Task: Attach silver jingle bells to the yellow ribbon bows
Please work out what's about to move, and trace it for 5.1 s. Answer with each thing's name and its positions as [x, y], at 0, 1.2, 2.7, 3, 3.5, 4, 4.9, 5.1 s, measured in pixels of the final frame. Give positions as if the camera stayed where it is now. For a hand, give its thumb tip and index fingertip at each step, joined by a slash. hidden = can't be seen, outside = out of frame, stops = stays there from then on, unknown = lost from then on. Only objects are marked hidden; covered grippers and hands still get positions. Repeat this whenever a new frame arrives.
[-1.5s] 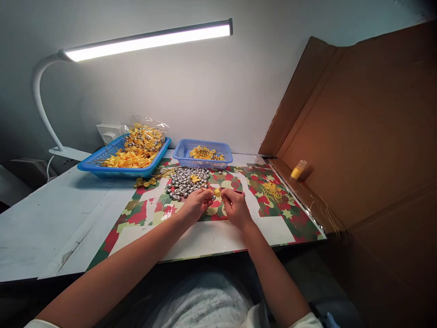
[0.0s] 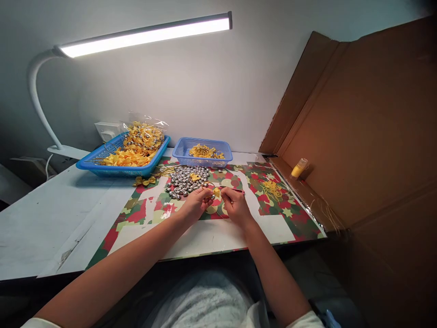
needle with yellow thread: hidden hidden [223, 190] [231, 190] [318, 189] [293, 205] hidden hidden
left hand: [214, 192]/[209, 193] [216, 192]/[210, 194] [222, 192]/[215, 195] [218, 190]/[212, 192] [217, 192]/[211, 194] [218, 190]/[211, 189] [222, 201]/[220, 196] [221, 200]/[220, 196]
right hand: [222, 194]/[221, 202] [220, 193]/[218, 197] [220, 192]/[217, 193] [251, 185]/[246, 186] outside/[430, 189] [346, 189]/[337, 186] [224, 205]/[223, 208] [225, 205]/[224, 209]

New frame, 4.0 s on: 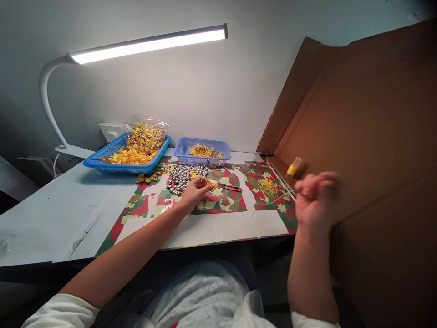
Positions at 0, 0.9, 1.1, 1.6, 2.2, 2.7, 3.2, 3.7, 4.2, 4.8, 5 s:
yellow ribbon bow with silver bell: [210, 185] [218, 196] [219, 195] stops
left hand: [215, 187]/[209, 186] [220, 196]/[218, 193] [219, 196]/[218, 193] [219, 195]/[219, 194] [220, 194]/[219, 193] [222, 193]/[220, 190] [221, 193]/[218, 191] [222, 197]/[219, 195] [222, 193]/[217, 194] [220, 194]/[218, 198] [220, 194]/[218, 198]
right hand: [324, 182]/[318, 180] [222, 200]/[221, 204] stops

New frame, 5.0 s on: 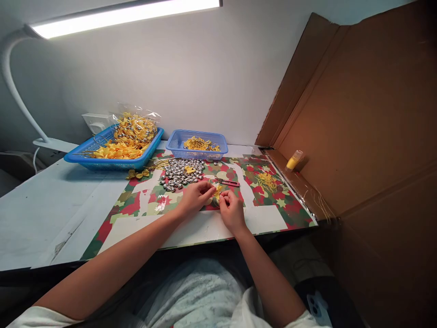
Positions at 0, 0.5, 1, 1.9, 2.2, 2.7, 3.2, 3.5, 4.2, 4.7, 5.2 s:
needle with yellow thread: hidden hidden hidden hidden hidden hidden [226, 183] [228, 178] [233, 162] [269, 149] [273, 156]
left hand: [217, 189]/[214, 194] [217, 188]/[213, 194] [216, 189]/[212, 195] [220, 190]/[216, 192] [220, 190]/[217, 194] [220, 189]/[216, 193] [215, 189]/[213, 191] [215, 190]/[214, 192] [211, 194]/[211, 196] [209, 197]/[208, 198] [213, 186]/[208, 192]
right hand: [221, 196]/[221, 200] [221, 196]/[220, 201] [220, 196]/[220, 200] [222, 194]/[220, 195] [222, 195]/[219, 196] [221, 194]/[216, 195] [229, 185]/[226, 185] [217, 188]/[216, 188] [243, 140]/[241, 144] [311, 104]/[304, 106] [306, 102]/[302, 99]

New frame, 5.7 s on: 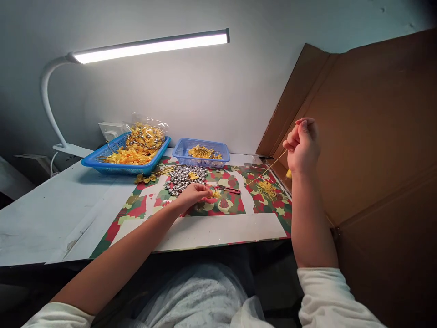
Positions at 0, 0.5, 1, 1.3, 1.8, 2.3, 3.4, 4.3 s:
yellow ribbon bow with silver bell: [215, 193] [210, 192] [209, 192] [207, 192] [207, 192] [207, 192] [207, 192] [213, 184]
needle with yellow thread: [268, 169] [259, 159] [232, 158] [220, 165] [209, 160] hidden [226, 172] [228, 180]
left hand: [213, 194]/[210, 197] [205, 190]/[210, 188] [222, 182]/[224, 191] [196, 155]/[195, 165] [222, 182]/[227, 187] [211, 172]/[211, 177] unknown
right hand: [305, 117]/[297, 127] [303, 120]/[294, 129] [243, 125]/[241, 129] [230, 154]/[231, 155] [211, 153]/[211, 154] [214, 175]/[210, 176] [229, 168]/[229, 171] [241, 168]/[239, 172]

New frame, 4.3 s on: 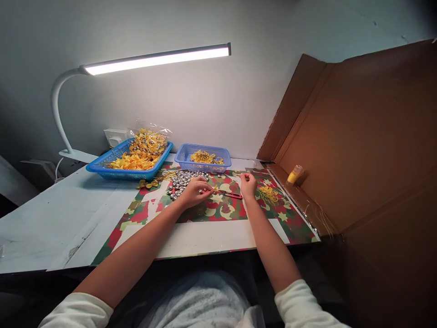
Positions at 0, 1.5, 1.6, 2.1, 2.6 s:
needle with yellow thread: [230, 185] [223, 158] [222, 159] [221, 160] [213, 162]
left hand: [215, 193]/[215, 195] [209, 182]/[212, 176] [212, 174]/[216, 168] [222, 156]/[223, 165] [217, 153]/[218, 161]
right hand: [242, 173]/[241, 177] [227, 149]/[228, 153] [225, 148]/[226, 153] [226, 155]/[225, 156] [213, 177]/[213, 178]

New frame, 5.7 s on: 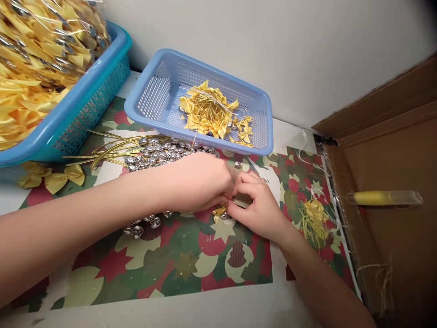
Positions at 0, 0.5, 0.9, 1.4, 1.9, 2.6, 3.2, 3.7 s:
yellow ribbon bow with silver bell: [221, 212] [222, 211] [220, 212] [222, 211] [221, 212] [217, 198] [240, 184] [241, 183]
needle with yellow thread: [195, 140] [195, 140] [194, 140] [195, 140] [195, 136] [194, 137] [193, 137] [289, 143]
left hand: [227, 195]/[217, 197] [226, 195]/[209, 201] [226, 195]/[218, 198] [225, 196]/[213, 201] [222, 184]/[217, 189] [227, 186]/[219, 190] [244, 189]/[236, 185] [232, 181]/[225, 180]
right hand: [230, 202]/[232, 208] [230, 203]/[228, 208] [228, 201]/[223, 206] [228, 200]/[224, 205] [228, 203]/[225, 210] [225, 197]/[225, 195] [250, 175]/[245, 185] [315, 154]/[297, 157]

